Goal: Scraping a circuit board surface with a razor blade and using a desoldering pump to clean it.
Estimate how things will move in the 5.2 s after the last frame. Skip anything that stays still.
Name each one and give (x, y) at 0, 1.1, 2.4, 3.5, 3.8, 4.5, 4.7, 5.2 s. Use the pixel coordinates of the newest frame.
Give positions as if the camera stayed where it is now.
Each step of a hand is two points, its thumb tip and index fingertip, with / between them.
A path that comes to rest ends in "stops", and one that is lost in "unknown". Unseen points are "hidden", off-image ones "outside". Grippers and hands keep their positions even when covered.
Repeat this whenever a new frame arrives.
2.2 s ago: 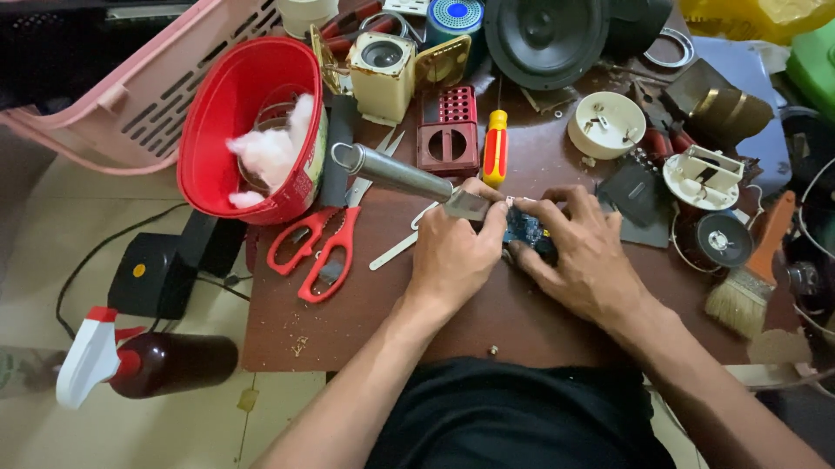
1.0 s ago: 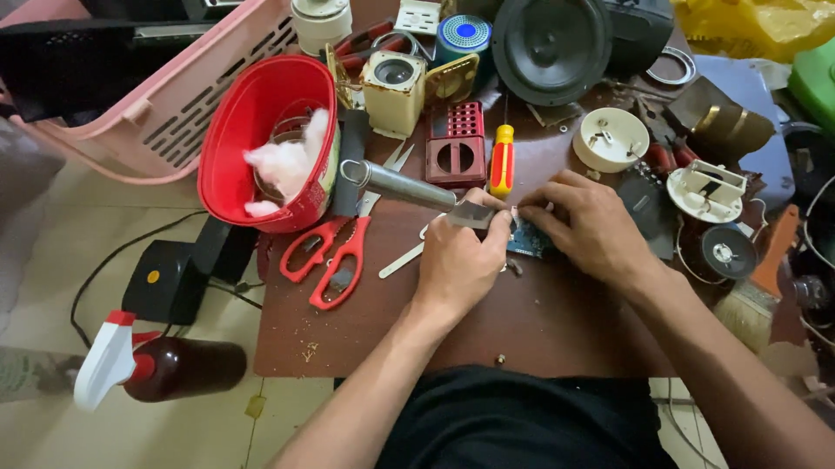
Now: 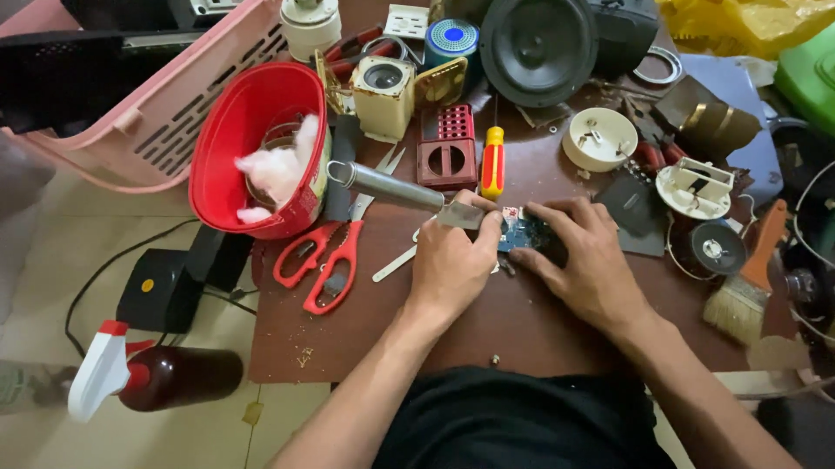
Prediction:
steel-handled knife: (412, 193) (422, 198) (361, 192) (386, 184) stops
double-edge razor blade: hidden hidden (479, 266) (479, 266) (485, 265) (484, 236) (484, 227) hidden
left hand: (497, 216)/(496, 210) (501, 217)/(499, 209) (456, 172)/(451, 172) (479, 193)/(475, 199) (486, 279)/(475, 256) (483, 274)/(475, 259) (487, 235)/(478, 216) (492, 220)/(492, 219)

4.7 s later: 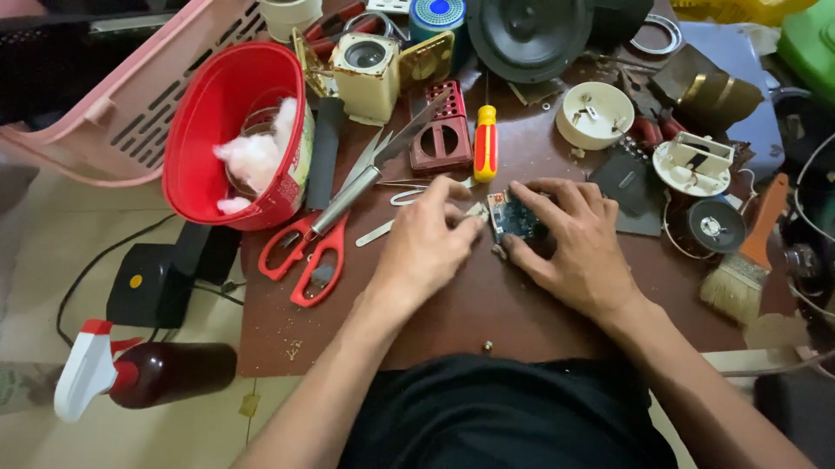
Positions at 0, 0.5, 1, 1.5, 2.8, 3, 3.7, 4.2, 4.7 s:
left hand: (477, 220)/(468, 200) (483, 204)/(483, 203) (486, 202)/(482, 203) (484, 200)/(483, 199) (490, 204)/(487, 207) stops

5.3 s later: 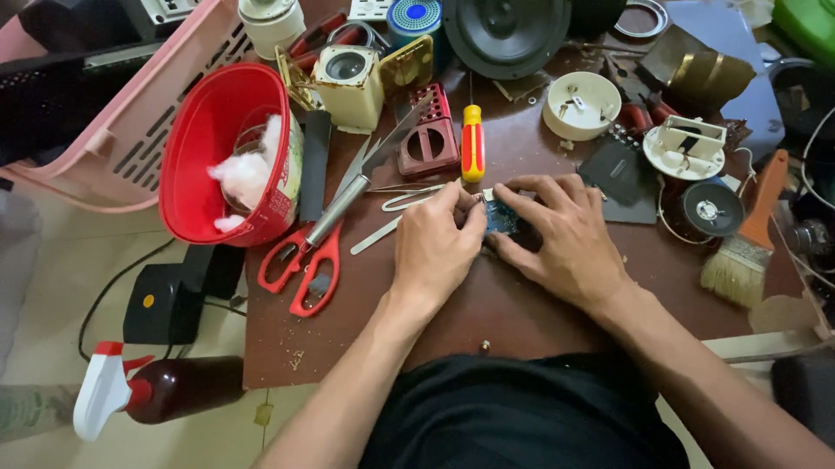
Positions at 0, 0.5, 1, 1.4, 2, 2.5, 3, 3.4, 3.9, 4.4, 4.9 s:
double-edge razor blade: hidden hidden (456, 186) (454, 183) (452, 187) (444, 189) (449, 186) (434, 198) (415, 213) (395, 228) (395, 228)
flat metal tweezers: (376, 236) (376, 236) (376, 236) (376, 236) (376, 236) (376, 236) (376, 236) (376, 236) (382, 227) (387, 218) (393, 210)
left hand: (482, 209)/(475, 213) (482, 209)/(475, 211) (474, 208)/(468, 210) (477, 206)/(473, 210) (466, 195)/(462, 198) (476, 211)/(472, 214) (480, 211)/(472, 215) (478, 206)/(468, 205) (427, 224)/(421, 224) (410, 214)/(401, 212) (405, 219)/(399, 211)
right hand: (492, 240)/(492, 189) (491, 242)/(493, 190) (491, 244)/(495, 191) (493, 240)/(500, 189) (499, 250)/(499, 190) (481, 252)/(503, 194) (482, 254)/(504, 193) (477, 250)/(525, 209) (485, 248)/(512, 187) (480, 244)/(521, 181) (475, 250)/(512, 180)

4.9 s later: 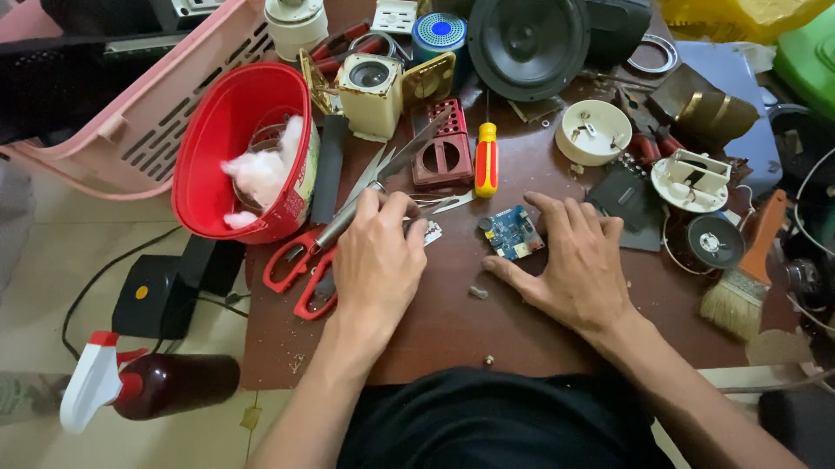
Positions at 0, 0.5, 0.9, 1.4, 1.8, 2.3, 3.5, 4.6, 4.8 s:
small blue circuit board: (511, 233) (506, 232) (508, 227) (504, 235) (498, 231) stops
flat metal tweezers: (415, 218) (487, 237) (483, 217) (481, 265) (503, 282) (499, 297) stops
left hand: (420, 227)/(415, 219) (500, 260)/(500, 253) (512, 249)/(491, 230) (503, 254)/(500, 238) (502, 264)/(508, 264) (500, 267)/(512, 266) (509, 259)/(508, 266) stops
right hand: (487, 264)/(527, 198) (521, 242)/(518, 216) (523, 238)/(522, 236) (517, 273)/(513, 198) (505, 266)/(512, 206) (506, 261)/(507, 213) stops

